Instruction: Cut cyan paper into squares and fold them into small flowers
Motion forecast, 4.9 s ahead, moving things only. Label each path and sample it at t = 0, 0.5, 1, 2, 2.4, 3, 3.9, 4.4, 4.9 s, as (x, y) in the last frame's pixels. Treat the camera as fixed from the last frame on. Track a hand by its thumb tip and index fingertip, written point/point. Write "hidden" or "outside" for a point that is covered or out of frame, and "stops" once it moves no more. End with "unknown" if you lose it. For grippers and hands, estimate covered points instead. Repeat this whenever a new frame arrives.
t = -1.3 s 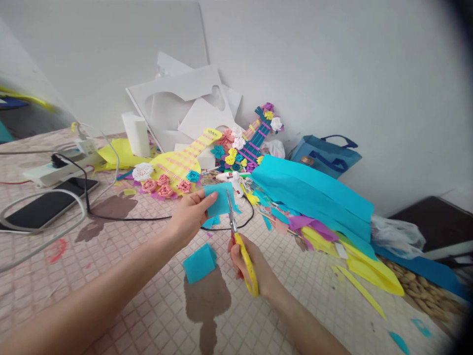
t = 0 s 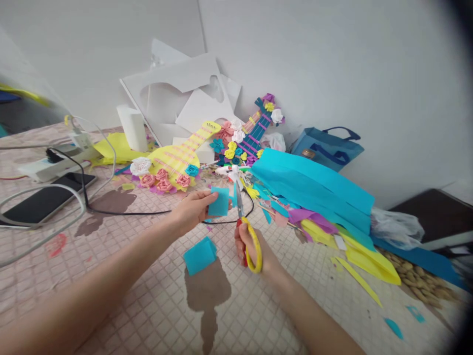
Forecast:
red and yellow scissors: (243, 225) (248, 220) (251, 216) (248, 218) (251, 217) (259, 214) (251, 219) (237, 231) (235, 232)
cyan paper square: (219, 202) (198, 263) stops
cyan paper square: hidden hidden hidden (206, 204) (217, 184) (232, 216) (222, 202) (207, 183) (209, 184)
left hand: (223, 194)/(224, 202) (200, 213)/(198, 216) (198, 210)/(195, 205) (199, 199)/(197, 200) (209, 187)/(204, 188) (225, 199)/(226, 209) (219, 197)/(218, 202) (199, 177)/(201, 180) (205, 179)/(205, 185)
right hand: (242, 221)/(237, 238) (250, 214)/(241, 232) (257, 210)/(242, 229) (254, 212)/(239, 231) (246, 216)/(241, 229) (240, 224)/(247, 227) (243, 221)/(238, 229) (224, 241)/(228, 240) (222, 244)/(227, 240)

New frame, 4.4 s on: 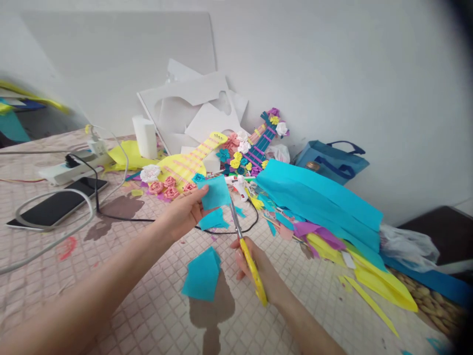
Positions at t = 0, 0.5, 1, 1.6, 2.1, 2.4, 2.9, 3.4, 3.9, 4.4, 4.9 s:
cyan paper square: (214, 193) (217, 194) (218, 195) (218, 194) (218, 195) (218, 196) (223, 204) (223, 204) (222, 205) (227, 212) (228, 211)
left hand: (208, 188)/(209, 190) (213, 190)/(213, 195) (212, 189)/(212, 195) (213, 189)/(214, 194) (213, 190)/(217, 193) (213, 191)/(217, 194) (221, 199)/(224, 202) (220, 198)/(225, 202) (220, 199)/(224, 202) (226, 206)/(228, 211) (228, 205)/(229, 207)
right hand: (230, 253)/(233, 252) (227, 256)/(232, 252) (227, 254)/(234, 255) (226, 252)/(239, 257) (227, 252)/(235, 258) (231, 251)/(232, 259) (235, 248)/(233, 256) (233, 247)/(234, 256) (232, 248)/(233, 259) (235, 245)/(235, 257) (236, 239)/(237, 256)

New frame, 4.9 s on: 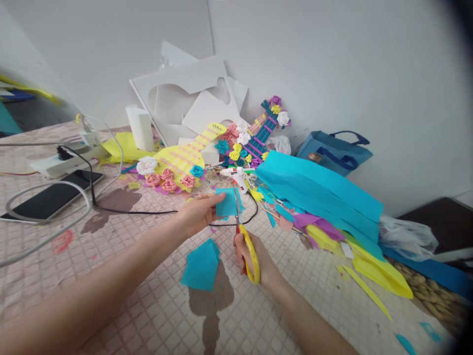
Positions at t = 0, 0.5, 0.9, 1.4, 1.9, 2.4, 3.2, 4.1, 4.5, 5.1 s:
red and yellow scissors: (242, 230) (252, 222) (252, 222) (251, 222) (253, 222) (258, 220) (261, 218) (261, 218) (259, 220) (243, 233)
cyan paper square: (227, 203) (210, 266) (219, 282) stops
cyan paper square: hidden hidden hidden (209, 204) (213, 202) (232, 232) (234, 221) (234, 225) (230, 209) (214, 187)
left hand: (226, 196)/(227, 199) (210, 251)/(203, 252) (201, 203)/(199, 198) (197, 193)/(199, 196) (211, 196)/(209, 203) (232, 213)/(229, 226) (235, 216)/(230, 217) (237, 214)/(231, 220) (229, 207)/(229, 209) (214, 184)/(215, 184)
right hand: (235, 231)/(236, 247) (258, 213)/(245, 234) (257, 216)/(244, 234) (257, 217)/(243, 234) (249, 220)/(243, 233) (241, 231)/(248, 232) (243, 226)/(250, 229) (245, 228)/(248, 227) (247, 223)/(247, 230) (233, 242)/(235, 244)

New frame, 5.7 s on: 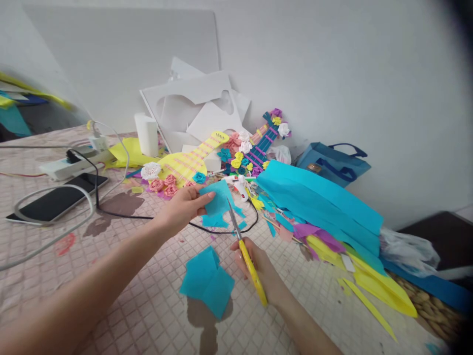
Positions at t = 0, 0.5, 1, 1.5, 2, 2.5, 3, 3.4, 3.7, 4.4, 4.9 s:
red and yellow scissors: (242, 245) (241, 244) (240, 242) (241, 243) (242, 243) (241, 243) (241, 243) (241, 244) (242, 245) (245, 239) (257, 228)
cyan paper square: (216, 197) (216, 198) (216, 197) (217, 200) (220, 204) (219, 205) (220, 207) (220, 209) (221, 216) (215, 221) (202, 273)
left hand: (219, 194)/(222, 196) (220, 195)/(221, 197) (218, 193)/(220, 196) (222, 197)/(224, 201) (224, 203)/(222, 209) (223, 202)/(222, 209) (225, 206)/(223, 214) (226, 209)/(221, 217) (226, 214)/(225, 221) (222, 226)/(216, 227) (205, 210)/(202, 210)
right hand: (232, 253)/(233, 254) (230, 252)/(236, 255) (228, 256)/(238, 259) (229, 253)/(235, 258) (230, 252)/(235, 258) (228, 250)/(237, 258) (229, 252)/(236, 259) (231, 251)/(235, 260) (231, 250)/(234, 259) (242, 235)/(240, 254) (264, 221)/(247, 242)

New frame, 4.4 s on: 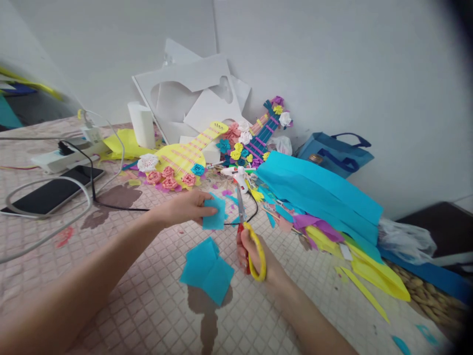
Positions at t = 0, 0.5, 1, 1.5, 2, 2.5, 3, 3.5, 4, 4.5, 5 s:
red and yellow scissors: (245, 230) (256, 219) (255, 222) (257, 221) (261, 219) (258, 221) (255, 224) (241, 234) stops
cyan paper square: (214, 213) (200, 264) stops
cyan paper square: hidden (212, 205) (212, 202) (224, 199) (236, 221) (232, 225) (227, 204) (213, 184) stops
left hand: (221, 217)/(215, 219) (204, 202)/(201, 202) (209, 196)/(207, 194) (219, 191)/(212, 194) (237, 214)/(229, 217) (241, 221)/(235, 225) (229, 201)/(233, 199) (212, 183)/(217, 180) (218, 183)/(219, 184) stops
right hand: (241, 226)/(239, 245) (264, 212)/(246, 233) (263, 214)/(243, 235) (250, 221)/(244, 230) (242, 228)/(250, 230) (241, 232)/(245, 233) (246, 225)/(242, 236) (229, 243)/(232, 241) (227, 243)/(232, 244) (232, 237)/(233, 244) (229, 244)/(235, 246)

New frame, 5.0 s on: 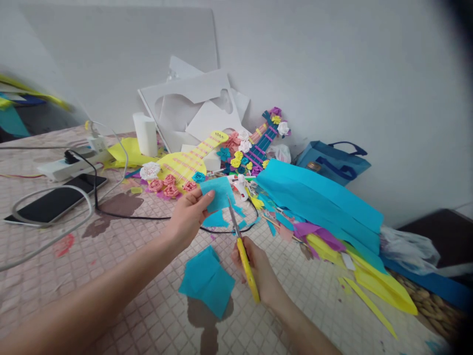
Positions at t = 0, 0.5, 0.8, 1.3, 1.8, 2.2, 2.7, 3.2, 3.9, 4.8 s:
red and yellow scissors: (240, 243) (241, 243) (240, 244) (242, 242) (242, 242) (241, 242) (241, 243) (243, 240) (242, 241) (252, 230)
cyan paper square: (217, 194) (217, 195) (217, 194) (222, 200) (222, 201) (222, 202) (223, 204) (226, 208) (227, 208) (216, 258)
left hand: (219, 191)/(221, 189) (221, 192)/(223, 191) (220, 192)/(223, 191) (224, 199)/(230, 196) (225, 198)/(230, 196) (225, 199)/(230, 196) (226, 200)/(231, 197) (231, 205)/(235, 205) (232, 207)/(232, 212) (205, 211)/(207, 206)
right hand: (230, 252)/(236, 255) (228, 251)/(233, 255) (233, 250)/(234, 258) (234, 248)/(235, 254) (235, 245)/(234, 254) (233, 247)/(233, 255) (235, 248)/(229, 257) (236, 245)/(233, 255) (234, 244)/(234, 256) (261, 224)/(244, 243)

